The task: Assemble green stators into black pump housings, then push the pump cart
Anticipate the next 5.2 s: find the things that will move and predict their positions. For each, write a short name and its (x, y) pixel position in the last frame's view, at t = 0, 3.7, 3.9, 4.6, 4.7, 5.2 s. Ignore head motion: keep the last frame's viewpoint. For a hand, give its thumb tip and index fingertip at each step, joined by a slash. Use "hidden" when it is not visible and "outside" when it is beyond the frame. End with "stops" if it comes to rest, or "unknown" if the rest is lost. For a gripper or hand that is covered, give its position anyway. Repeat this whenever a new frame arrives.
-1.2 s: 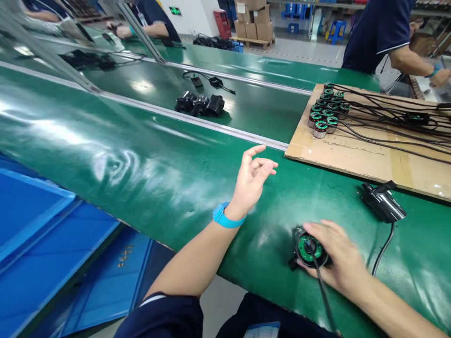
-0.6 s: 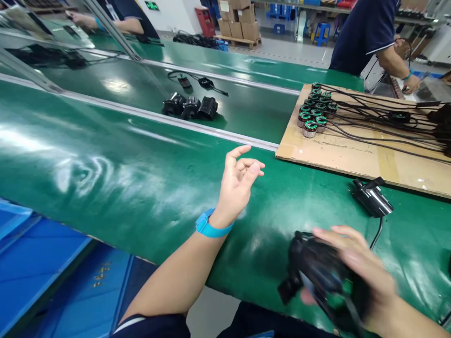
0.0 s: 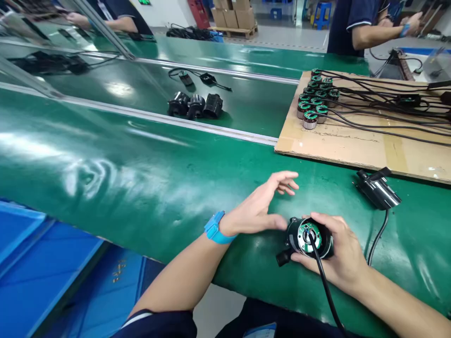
black pump housing: (178, 104) (194, 162) (195, 161) (200, 155) stops
black pump housing with white label: (195, 107) (219, 166) stops
black pump housing: (213, 105) (238, 143) (246, 149) stops
green stator with cable: hidden hidden hidden (328, 122) (331, 134) (317, 197)
black cabled control box: hidden outside outside outside outside (449, 202)
left hand: (287, 230)/(296, 175) (242, 147)/(242, 126) (271, 142)/(266, 118) (331, 122)/(325, 119) (335, 138)/(328, 136) (316, 204)/(318, 197)
right hand: (298, 252)/(313, 216) (360, 137)/(369, 122) (354, 132)/(358, 123) (446, 170)/(438, 173) outside/(449, 196) outside/(443, 207)

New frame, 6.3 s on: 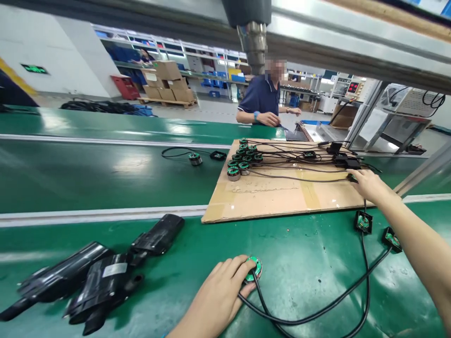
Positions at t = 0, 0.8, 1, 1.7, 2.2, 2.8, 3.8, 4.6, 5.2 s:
black pump housing: (60, 277) (60, 277) (60, 277) (60, 277) (60, 277) (62, 282) outside outside outside
green stator with cable: (252, 269) (265, 280) (265, 280) (265, 280) (265, 280) (265, 280) outside outside outside
green stator with cable: hidden (246, 293) (244, 296) hidden hidden (238, 313) stops
left hand: (252, 280)/(255, 267) (259, 300)/(262, 254) (253, 306)/(256, 256) unknown
right hand: (351, 180)/(349, 174) outside/(390, 327) outside (362, 248)/(377, 238) outside (278, 302)/(274, 261) outside/(322, 324) unknown

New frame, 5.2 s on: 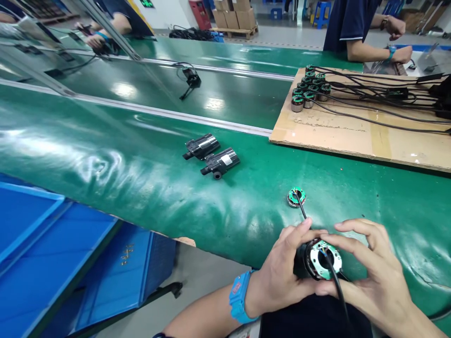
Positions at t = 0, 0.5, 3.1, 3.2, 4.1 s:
black pump housing: (310, 260) (310, 261) (252, 246) (247, 238) (280, 163)
green stator with cable: (324, 260) (322, 261) (253, 245) (247, 236) (286, 164)
left hand: (333, 296)/(308, 221) (332, 299)/(307, 221) (276, 263)/(261, 217) (270, 262)/(256, 216) (271, 174)/(280, 161)

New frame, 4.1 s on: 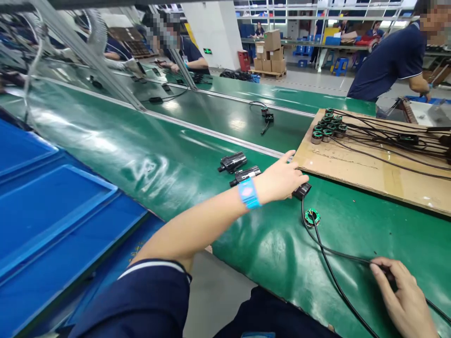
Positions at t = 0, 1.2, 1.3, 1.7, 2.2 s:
black pump housing: (300, 187) (305, 175) stops
black pump housing with white label: (246, 176) (285, 232) (295, 246) (305, 260) (305, 256)
green stator with cable: (305, 189) (314, 179) stops
green stator with cable: (311, 218) (316, 229) (326, 233) (323, 261) (319, 258)
left hand: (289, 195)/(299, 185) (294, 256)/(290, 220) (306, 279)/(303, 233) (326, 293)/(319, 245) (321, 296)/(319, 244)
right hand: (374, 272)/(376, 264) (314, 235)/(322, 219) (325, 243)/(335, 224) (323, 282)/(335, 254) (314, 270)/(325, 253)

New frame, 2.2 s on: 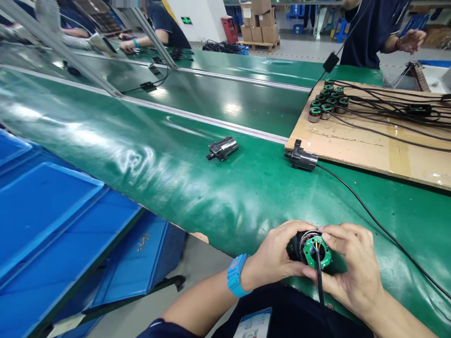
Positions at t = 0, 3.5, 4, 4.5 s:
black pump housing: (302, 158) (302, 158) (302, 158) (305, 167)
black pump housing with white label: (302, 247) (272, 224) (305, 173) (302, 180)
green stator with cable: (313, 162) (313, 162) (313, 162) (311, 173)
green stator with cable: (316, 252) (281, 224) (312, 177) (305, 186)
left hand: (319, 290)/(317, 232) (269, 239)/(274, 215) (289, 182)/(311, 156) (292, 177)/(311, 164)

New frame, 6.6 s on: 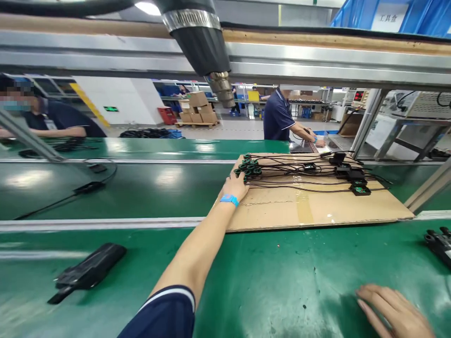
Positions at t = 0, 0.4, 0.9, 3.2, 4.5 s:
black pump housing: (90, 269) (90, 269) (90, 269) (95, 271) outside
green stator with cable: hidden (238, 192) (245, 259) (266, 294) outside
green stator with cable: hidden (232, 197) (228, 277) (218, 332) (218, 332)
left hand: (248, 183)/(243, 176) (238, 197)/(237, 194) (243, 272)/(246, 265) (91, 265)/(68, 263) outside
right hand: (365, 313)/(357, 299) (291, 217)/(294, 192) (337, 296)/(343, 310) (284, 312)/(277, 276) outside

